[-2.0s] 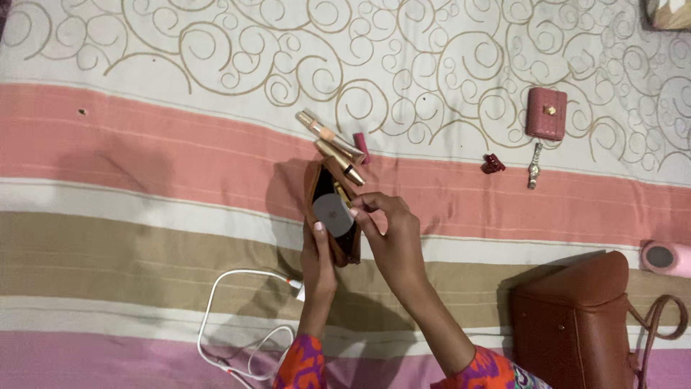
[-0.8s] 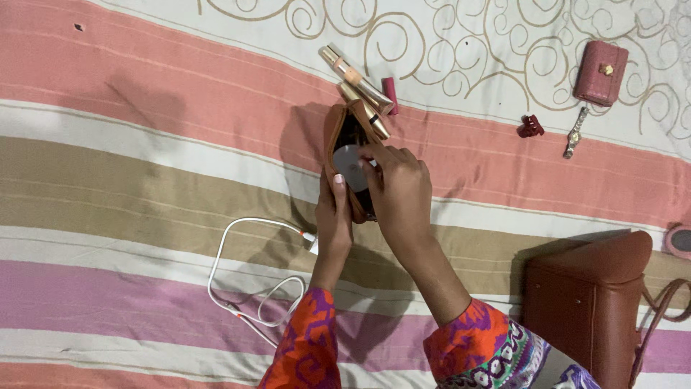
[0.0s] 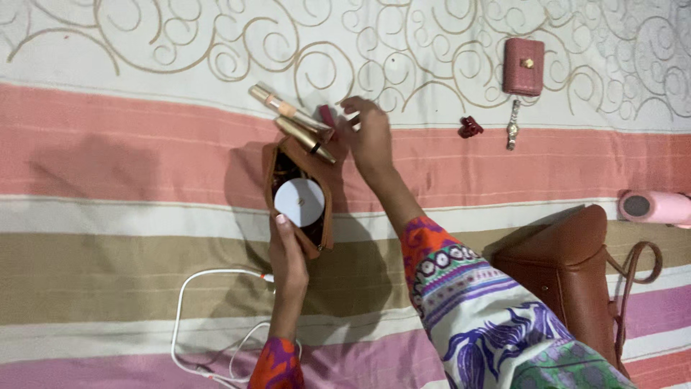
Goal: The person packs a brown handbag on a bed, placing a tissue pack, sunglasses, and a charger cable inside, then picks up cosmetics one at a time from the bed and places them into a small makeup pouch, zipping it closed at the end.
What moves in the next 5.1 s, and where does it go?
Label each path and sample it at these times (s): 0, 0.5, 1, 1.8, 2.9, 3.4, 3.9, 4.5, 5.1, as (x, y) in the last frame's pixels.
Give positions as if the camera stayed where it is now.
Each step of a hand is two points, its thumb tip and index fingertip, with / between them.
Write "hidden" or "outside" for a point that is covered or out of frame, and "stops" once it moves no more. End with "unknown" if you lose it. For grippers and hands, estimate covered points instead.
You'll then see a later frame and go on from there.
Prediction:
pink lipstick tube: (328, 118) (330, 120) (338, 116) (303, 156) (281, 195) stops
right hand: (334, 114)/(338, 95) (328, 125)/(334, 117) (339, 120)/(345, 114) (317, 179)/(323, 162) (317, 187)/(322, 177) (329, 111)/(331, 101) (316, 118)/(324, 107) (322, 126)/(322, 114) (320, 127)/(331, 124)

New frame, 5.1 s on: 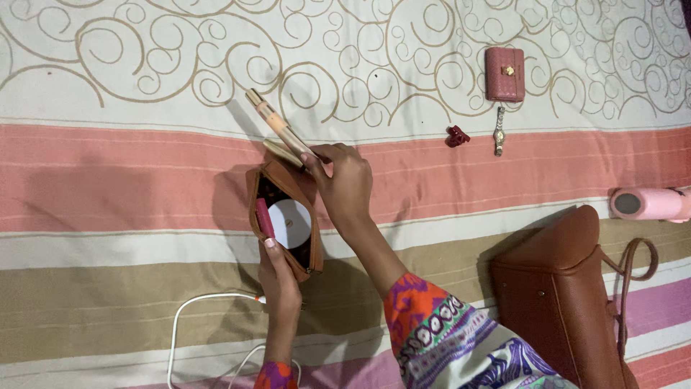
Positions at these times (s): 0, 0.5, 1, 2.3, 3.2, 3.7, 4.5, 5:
beige foundation tube with gold cap: (280, 126) (273, 158) (277, 188) (285, 231) (284, 218) stops
gold mascara with black band: (284, 153) (284, 153) (284, 153) (284, 153) (284, 153) (284, 153) (315, 161) (339, 163)
left hand: (270, 242)/(274, 225) (270, 237)/(282, 231) (271, 239)/(280, 221) (269, 237)/(287, 225) (269, 232)/(293, 231) (268, 238)/(275, 215) (259, 239)/(268, 230) (263, 240)/(284, 234)
right hand: (298, 148)/(309, 145) (304, 197)/(313, 188) (308, 232)/(318, 220) (312, 278)/(319, 266) (296, 246)/(303, 234) (319, 165)/(320, 152) (318, 164)/(321, 157) (343, 168)/(348, 162)

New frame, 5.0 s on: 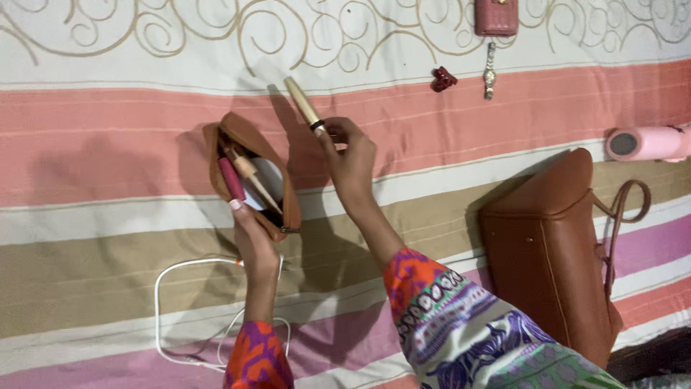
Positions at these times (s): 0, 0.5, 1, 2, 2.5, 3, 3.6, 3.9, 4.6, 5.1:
small brown makeup pouch: (253, 177) (261, 168) (261, 162) (289, 193) (330, 215) (328, 224) (320, 217) stops
gold mascara with black band: (307, 109) (264, 132) (228, 184) (327, 252) stops
left hand: (233, 200)/(258, 194) (243, 194)/(262, 183) (242, 187)/(257, 173) (266, 215)/(282, 192) (324, 227)/(293, 205) (375, 269)/(299, 230) (353, 246)/(291, 224) (353, 247)/(297, 222) (355, 252)/(296, 225) (349, 256)/(294, 224)
right hand: (311, 116)/(317, 109) (290, 158)/(298, 149) (259, 202)/(275, 177) (323, 224)/(323, 208) (363, 239)/(363, 206) (370, 253)/(347, 224) (352, 283)/(336, 268) (357, 287)/(338, 280) (332, 277)/(324, 254) (338, 268)/(330, 260)

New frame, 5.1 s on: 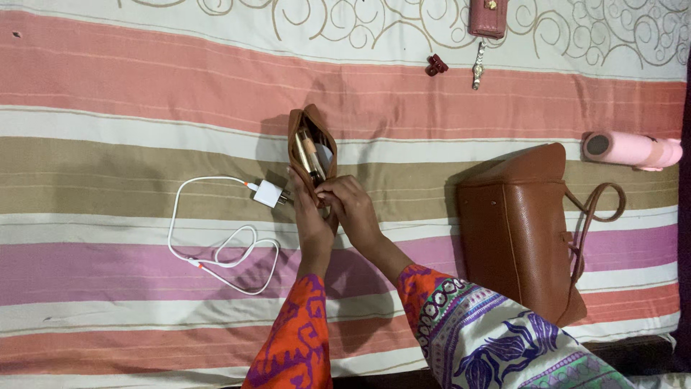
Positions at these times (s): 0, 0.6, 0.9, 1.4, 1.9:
right hand: (317, 187)/(311, 177) (314, 167)/(311, 160) (312, 157)/(309, 150) (311, 145)/(306, 137) (308, 131)/(302, 121)

